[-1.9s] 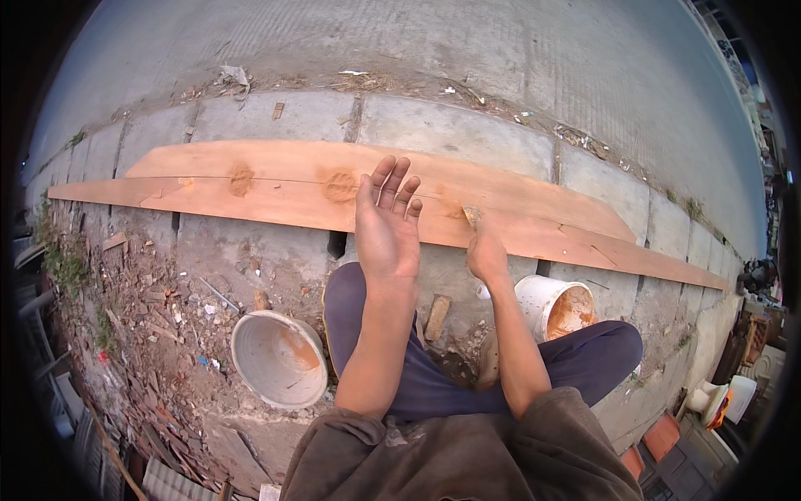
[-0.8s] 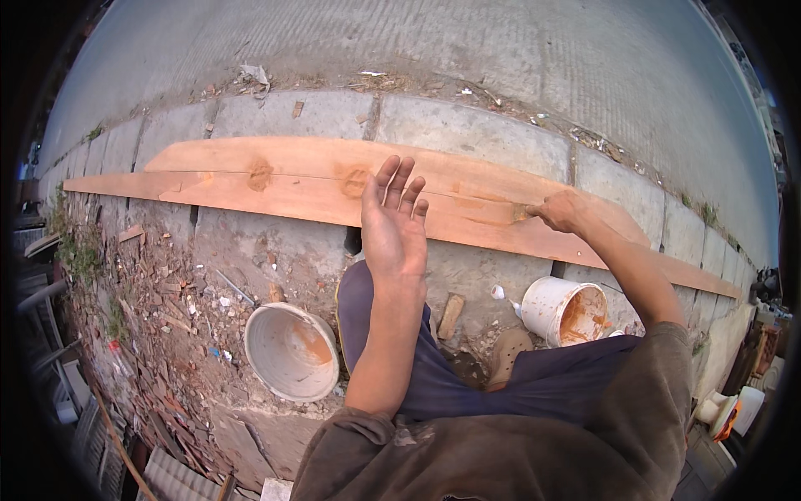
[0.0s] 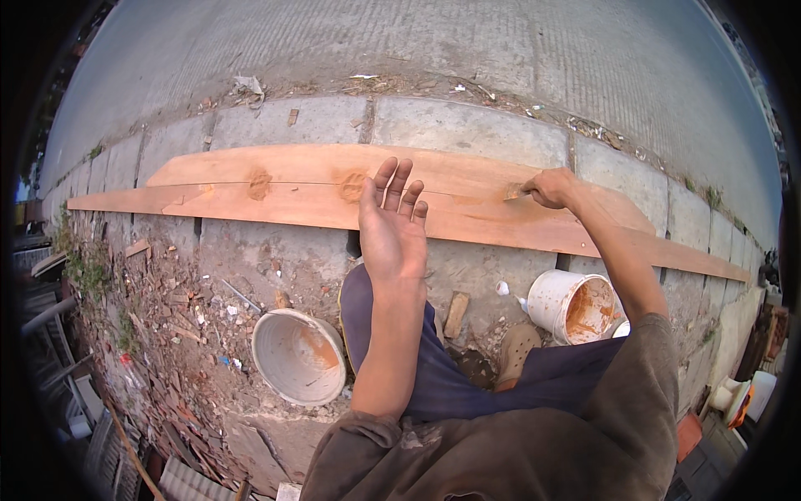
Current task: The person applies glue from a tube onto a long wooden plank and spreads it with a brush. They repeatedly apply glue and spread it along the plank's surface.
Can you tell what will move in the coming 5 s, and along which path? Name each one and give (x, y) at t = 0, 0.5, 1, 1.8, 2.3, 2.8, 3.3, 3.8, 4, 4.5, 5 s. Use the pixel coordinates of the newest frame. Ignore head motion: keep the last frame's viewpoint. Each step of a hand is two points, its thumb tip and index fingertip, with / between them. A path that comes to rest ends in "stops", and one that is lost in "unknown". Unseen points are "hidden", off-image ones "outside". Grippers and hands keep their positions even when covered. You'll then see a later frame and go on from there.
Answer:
putty knife with wooden handle: (526, 190) (533, 213) (534, 220) (524, 211) (458, 255) (457, 255) hidden hidden hidden (454, 247) (455, 243)
small white glue bottle: (503, 288) (503, 288) (504, 290) (455, 279) (444, 252) (447, 258) hidden hidden hidden (444, 251) (444, 255)
left hand: (369, 182)/(393, 163) (372, 180)/(392, 160) (346, 183)/(377, 158) (459, 271)/(461, 270) (458, 250)/(459, 247) (461, 257)/(456, 246) (460, 237)/(458, 232) (461, 246)/(459, 243) (461, 241)/(459, 238) (464, 247)/(460, 242) (463, 254)/(462, 248)
right hand: (536, 193)/(525, 186) (521, 261)/(529, 249) (500, 288)/(512, 289) (520, 224)/(536, 211) (464, 273)/(466, 246) (455, 266)/(459, 247) (449, 240)/(452, 243) (451, 240)/(456, 236) (452, 241)/(455, 232) (459, 249)/(464, 244) (453, 247)/(461, 242)

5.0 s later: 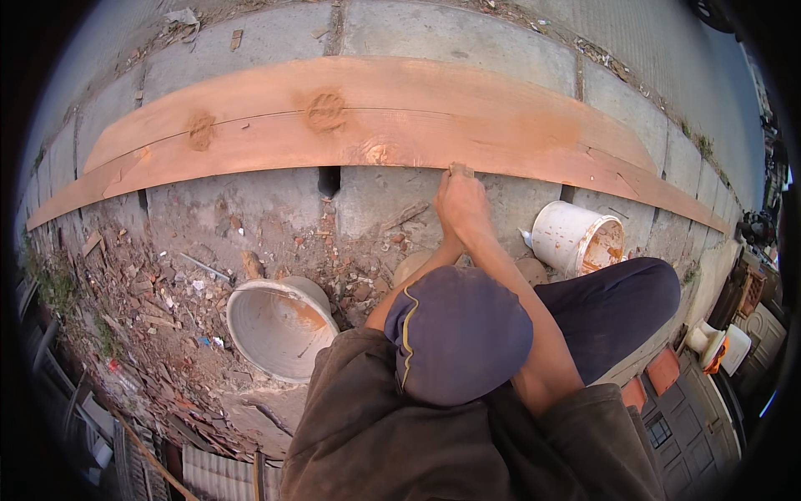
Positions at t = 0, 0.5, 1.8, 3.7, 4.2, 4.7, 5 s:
putty knife with wooden handle: (461, 173) (497, 228) (489, 244) stops
small white glue bottle: (450, 184) (449, 187) (485, 114) (495, 121) (492, 124) (507, 122) (510, 122)
left hand: (463, 182)/(460, 175) (457, 182)/(457, 174) (437, 260)/(432, 248) stops
right hand: (451, 175)/(458, 168) (498, 223)/(511, 210) (483, 112)/(483, 113) (497, 118)/(494, 122) (492, 122)/(490, 126) (508, 119)/(504, 124) (511, 118)/(507, 123)

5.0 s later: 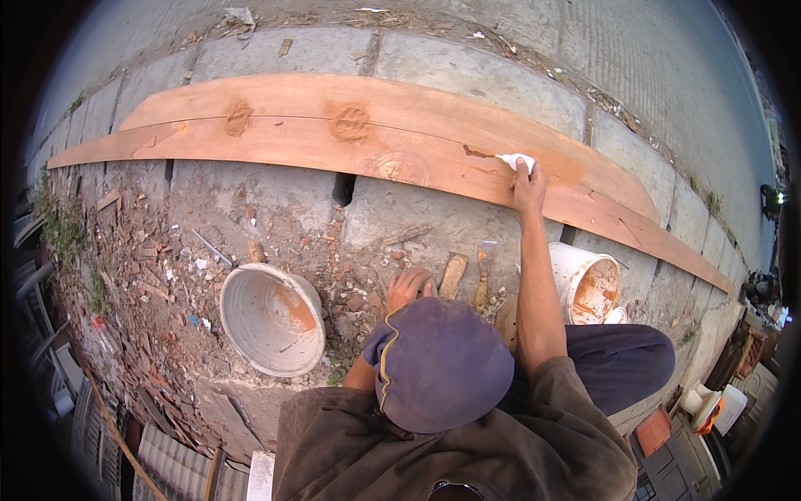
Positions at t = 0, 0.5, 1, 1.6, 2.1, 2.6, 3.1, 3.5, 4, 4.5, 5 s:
small white glue bottle: (518, 163) (514, 159) (498, 153) (497, 154) (492, 151) (493, 151) (503, 155) (514, 160) (523, 163) (512, 160) (495, 156)
right hand: (519, 159)/(516, 164) (514, 156)/(511, 161) (498, 149)/(497, 155) (497, 150)/(496, 153) (490, 146)/(491, 149) (491, 146)/(493, 150) (503, 150)/(503, 153) (513, 155)/(513, 162) (523, 159)/(521, 163) (513, 155)/(512, 159) (495, 152)/(495, 155)

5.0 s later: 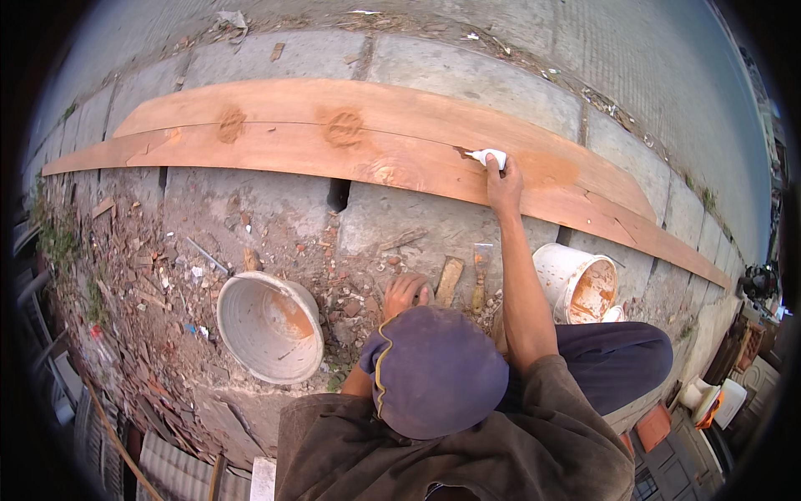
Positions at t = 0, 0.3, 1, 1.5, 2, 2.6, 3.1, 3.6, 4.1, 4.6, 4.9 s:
putty knife with wooden handle: (481, 277) (481, 277) (481, 277) (481, 277) (481, 277) (490, 256) (342, 131) (373, 131) (344, 113) (338, 113) (377, 126)
small white glue bottle: (489, 158) (496, 160) (516, 161) (417, 161) (374, 270) (409, 287) stops
left hand: (424, 289)/(424, 280) (425, 289)/(424, 280) (426, 290)/(424, 279) (427, 289)/(424, 279) (385, 261)/(392, 253) (417, 279)/(415, 275) stops
right hand: (490, 154)/(490, 156) (496, 156)/(497, 158) (517, 159)/(510, 159) (421, 165)/(414, 164) (389, 275)/(381, 274) (496, 307)/(510, 297) (372, 138)/(364, 123) (396, 129)/(382, 128) (364, 115)/(358, 112) (371, 115)/(357, 112) (403, 126)/(391, 125)

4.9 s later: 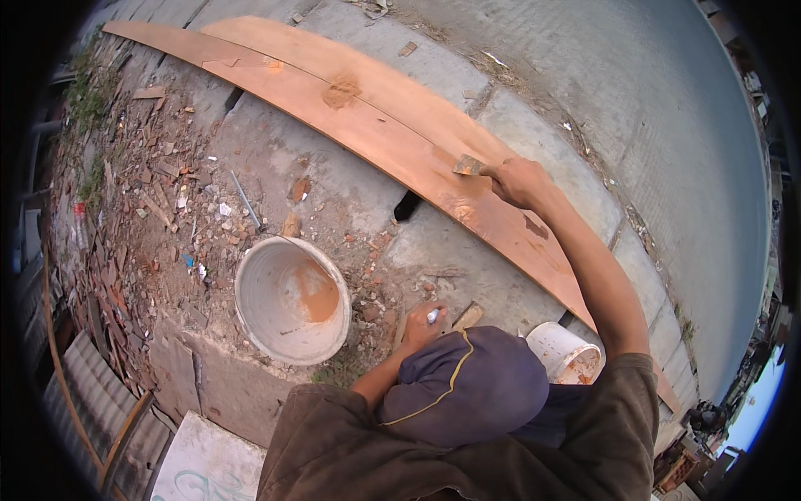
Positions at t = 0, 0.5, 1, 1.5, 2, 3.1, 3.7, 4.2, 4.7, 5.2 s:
putty knife with wooden handle: (484, 170) (509, 165) (504, 174) stops
small white glue bottle: (432, 316) (430, 309) (430, 241) (468, 155) (459, 148) (459, 151) (465, 151) (476, 159) (476, 161) (468, 177)
left hand: (445, 310)/(443, 306) (441, 303)/(441, 296) (441, 233)/(442, 224) (451, 320)/(447, 305) (449, 319)/(445, 308) (449, 318)/(445, 308) (449, 319)/(445, 308) (448, 319)/(444, 308) (448, 318)/(444, 309) (439, 292)/(437, 287)
right hand: (499, 180)/(485, 172) (509, 180)/(516, 166) (437, 248)/(428, 243) (465, 153)/(468, 161) (456, 144)/(465, 150) (455, 145)/(466, 150) (461, 146)/(471, 151) (475, 153)/(480, 152) (474, 159)/(482, 163) (466, 177)/(468, 182)

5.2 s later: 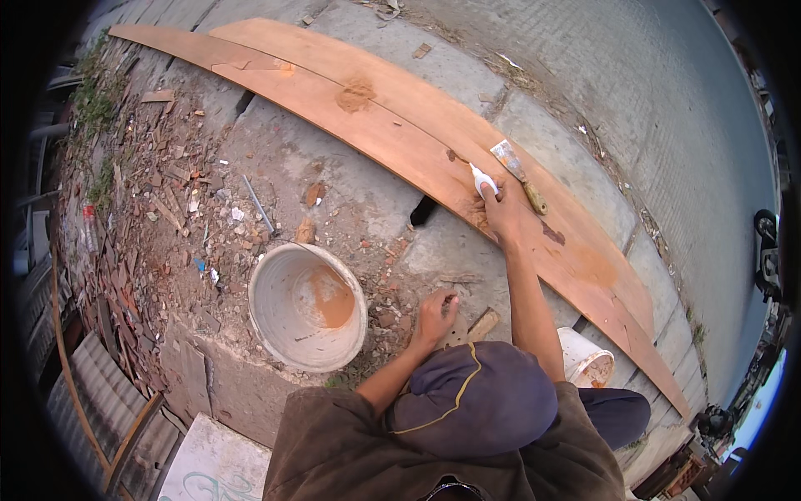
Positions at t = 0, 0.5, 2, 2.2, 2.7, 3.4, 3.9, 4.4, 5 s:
putty knife with wooden handle: (522, 179) (522, 179) (494, 165) (461, 146) (522, 198) (525, 218) (512, 188) (496, 189) (497, 179)
small white glue bottle: (484, 183) (466, 190) (462, 314) stops
left hand: (455, 299)/(453, 294) (470, 194)/(464, 191) (468, 316)/(466, 301) stops
right hand: (483, 183)/(484, 188) (472, 201)/(467, 205) (510, 173)/(503, 160) (479, 157)/(467, 145) (536, 203)/(522, 193) (534, 227)/(527, 211) (519, 197)/(515, 186) (507, 197)/(501, 184) (510, 186)/(496, 177)

